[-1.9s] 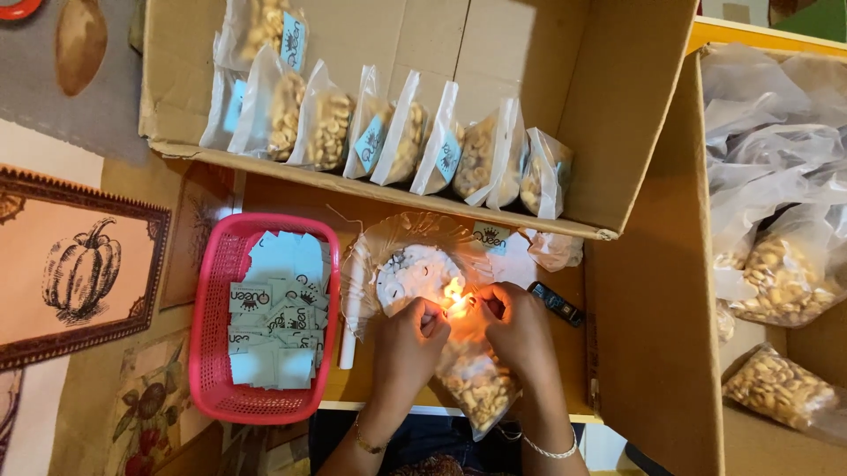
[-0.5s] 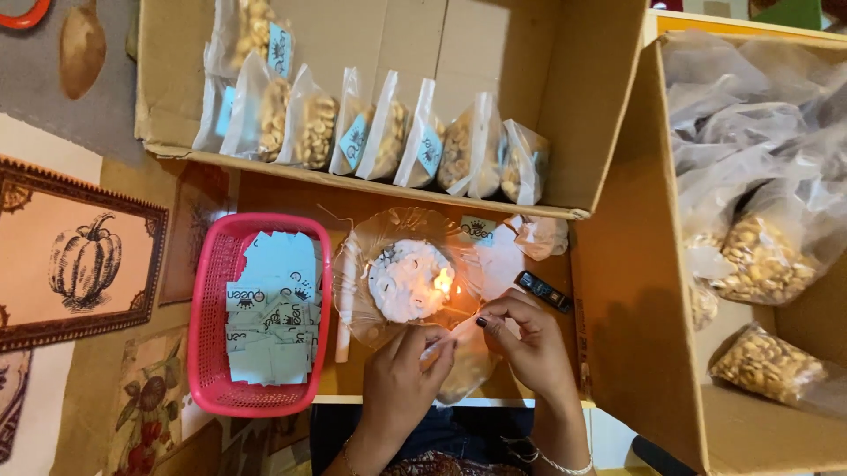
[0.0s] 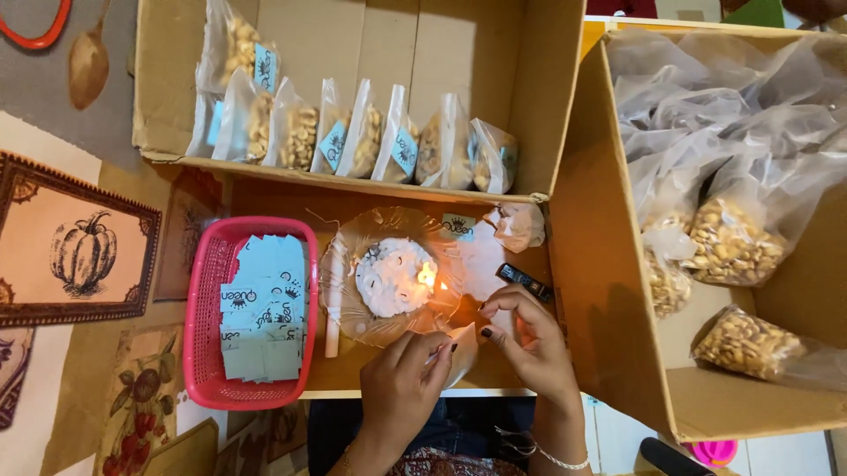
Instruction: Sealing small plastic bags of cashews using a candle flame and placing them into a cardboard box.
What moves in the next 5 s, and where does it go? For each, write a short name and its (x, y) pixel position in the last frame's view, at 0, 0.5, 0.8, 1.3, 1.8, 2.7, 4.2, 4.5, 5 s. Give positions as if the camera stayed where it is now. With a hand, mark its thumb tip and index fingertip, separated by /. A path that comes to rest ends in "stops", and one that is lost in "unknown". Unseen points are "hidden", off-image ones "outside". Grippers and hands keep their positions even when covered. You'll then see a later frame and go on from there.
small clear plastic bag of cashews: (458, 357) (466, 357) (468, 360) (470, 357) (465, 359) (461, 363) (472, 365) stops
left hand: (448, 346)/(444, 342) (454, 351)/(450, 345) (457, 352)/(453, 346) (456, 351)/(453, 345) (455, 350)/(452, 347) (450, 347)/(445, 342) (412, 334)/(412, 322) (418, 342)/(415, 341) (440, 335)/(437, 337)
right hand: (487, 324)/(483, 315) (490, 326)/(480, 307) (485, 335)/(506, 282) (485, 341)/(510, 278) (474, 345)/(492, 295) (469, 337)/(464, 335) (474, 309)/(471, 324) (471, 312)/(471, 325) (475, 302)/(470, 303)

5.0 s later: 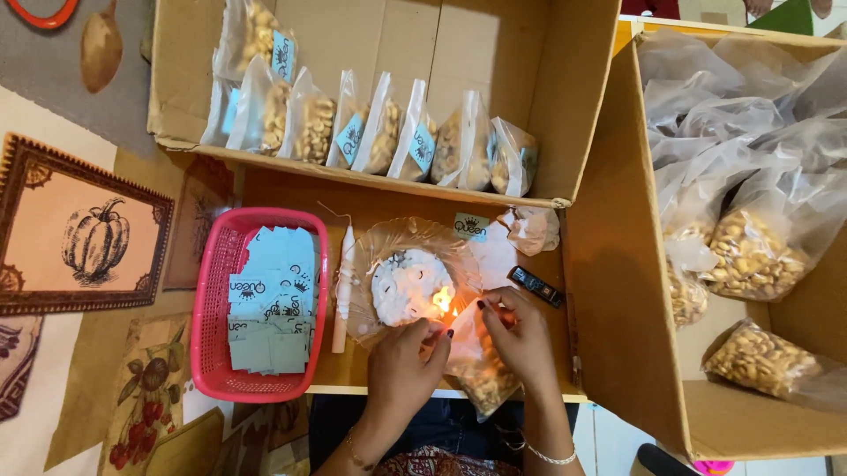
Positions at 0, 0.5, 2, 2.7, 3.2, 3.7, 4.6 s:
small clear plastic bag of cashews: (479, 366) (477, 374) (468, 375) (465, 376) (464, 376) (468, 373) (461, 376)
left hand: (447, 337)/(443, 339) (439, 330)/(435, 341) (431, 317)/(427, 330) (422, 325)/(416, 338) (422, 323)/(420, 335) (427, 322)/(424, 335) (419, 328)/(420, 337)
right hand: (484, 305)/(479, 305) (479, 306)/(475, 310) (477, 303)/(476, 296) (466, 302)/(470, 300) (469, 302)/(468, 299) (471, 299)/(472, 292) (473, 308)/(469, 306)

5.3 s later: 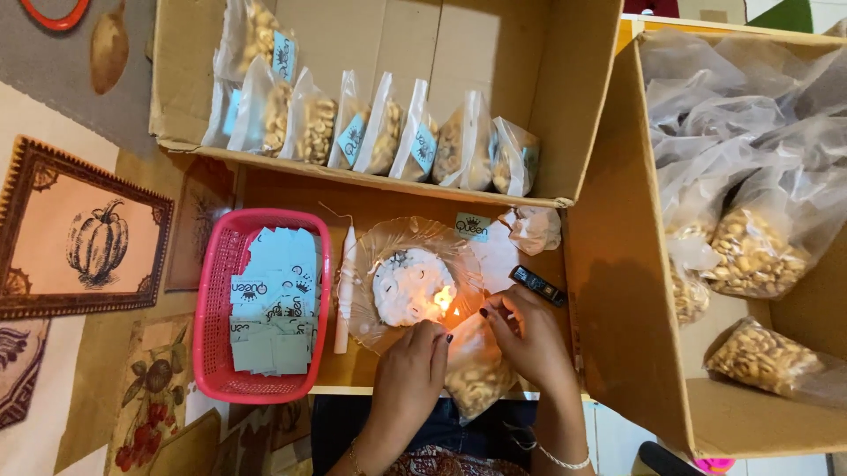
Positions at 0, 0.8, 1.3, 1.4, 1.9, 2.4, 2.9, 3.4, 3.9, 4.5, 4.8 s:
small clear plastic bag of cashews: (476, 368) (495, 379) (494, 378) (494, 376) (494, 381) (491, 381) (484, 386) (482, 381) (472, 373) (468, 365) (467, 365)
left hand: (445, 340)/(442, 342) (475, 387)/(474, 379) (477, 392)/(476, 385) (478, 392)/(476, 386) (476, 390)/(474, 385) (473, 388)/(471, 384) (470, 386)/(468, 382) (467, 381)/(467, 375) (441, 353)/(446, 342) (431, 336)/(419, 330) (428, 333)/(412, 325)
right hand: (487, 307)/(486, 317) (529, 367)/(521, 357) (522, 382)/(546, 333) (518, 378)/(540, 329) (502, 389)/(500, 350) (494, 389)/(485, 345) (501, 380)/(491, 371) (497, 364)/(493, 361) (478, 319)/(473, 323) (478, 308)/(479, 311) (471, 298)/(472, 301)

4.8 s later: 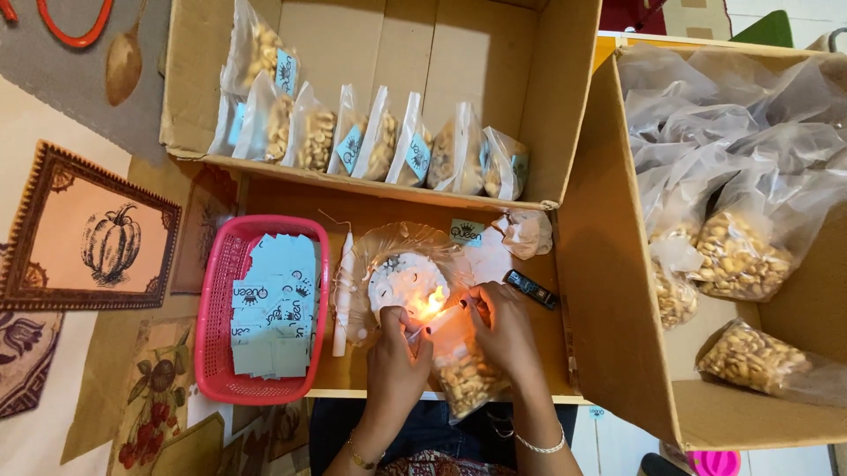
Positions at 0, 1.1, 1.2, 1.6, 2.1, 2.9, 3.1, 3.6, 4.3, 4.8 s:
small clear plastic bag of cashews: (463, 366) (458, 370) (459, 371) (463, 363) (463, 368) (464, 363) (461, 363) (469, 371) (481, 362) (476, 384)
left hand: (425, 336)/(410, 328) (414, 332)/(403, 319) (417, 330)/(404, 317) (424, 325)/(412, 314) (435, 338)/(424, 332) (433, 340)/(420, 334) (433, 338)/(420, 331) (439, 341)/(426, 335) (438, 352)/(438, 341) (439, 358)/(436, 350)
right hand: (467, 301)/(467, 304) (474, 301)/(474, 303) (477, 303)/(472, 303) (479, 301)/(478, 303) (465, 317)/(462, 319) (490, 320)/(492, 288) (475, 347)/(463, 315) (498, 344)/(510, 304) (501, 318)/(495, 325) (489, 341)/(472, 339)

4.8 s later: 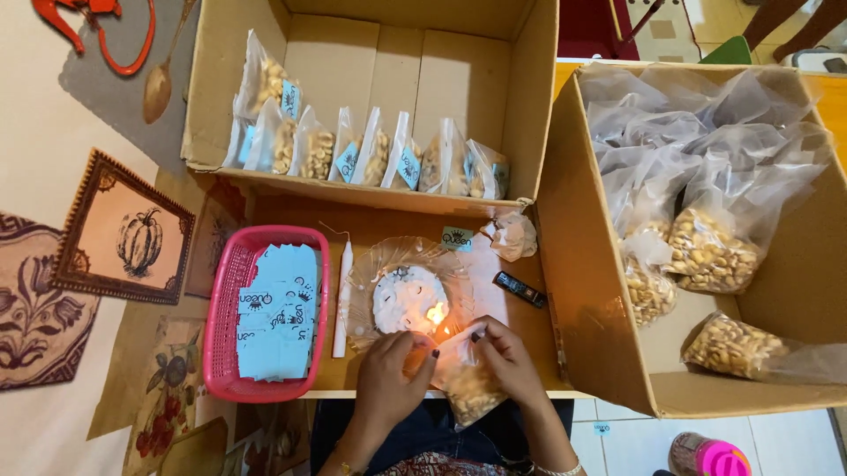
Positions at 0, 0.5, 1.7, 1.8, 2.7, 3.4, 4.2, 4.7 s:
left hand: (432, 354)/(430, 347) (435, 347)/(435, 352) (424, 338)/(424, 349) (424, 338)/(422, 349) (421, 348)/(421, 350) (418, 345)/(416, 349) stops
right hand: (480, 338)/(464, 337) (472, 328)/(466, 328) (464, 315)/(468, 323) (464, 314)/(467, 323) (461, 315)/(460, 308) (458, 313)/(453, 304) stops

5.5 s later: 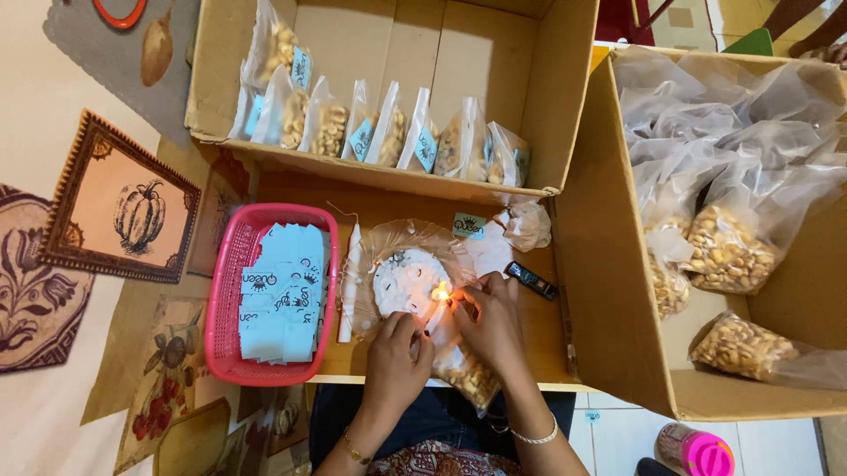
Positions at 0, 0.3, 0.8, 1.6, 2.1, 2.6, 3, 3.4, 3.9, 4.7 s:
small clear plastic bag of cashews: (464, 366) (464, 366) (481, 370) (487, 358) stops
left hand: (420, 337)/(417, 345) (422, 339)/(418, 346) (450, 357)/(454, 353) (471, 378)/(472, 372) (473, 376)/(471, 373) (473, 377)/(473, 374) (473, 377)/(473, 374) (472, 377)/(472, 375) (470, 376)/(472, 374) (478, 369)/(478, 365)
right hand: (460, 307)/(455, 296) (452, 305)/(459, 299) (503, 336)/(496, 329) (526, 336)/(517, 337) (517, 338)/(526, 302) (508, 342)/(505, 348) (512, 356)/(528, 299) (525, 402)/(534, 302) (521, 402)/(497, 317) (537, 416)/(500, 304)

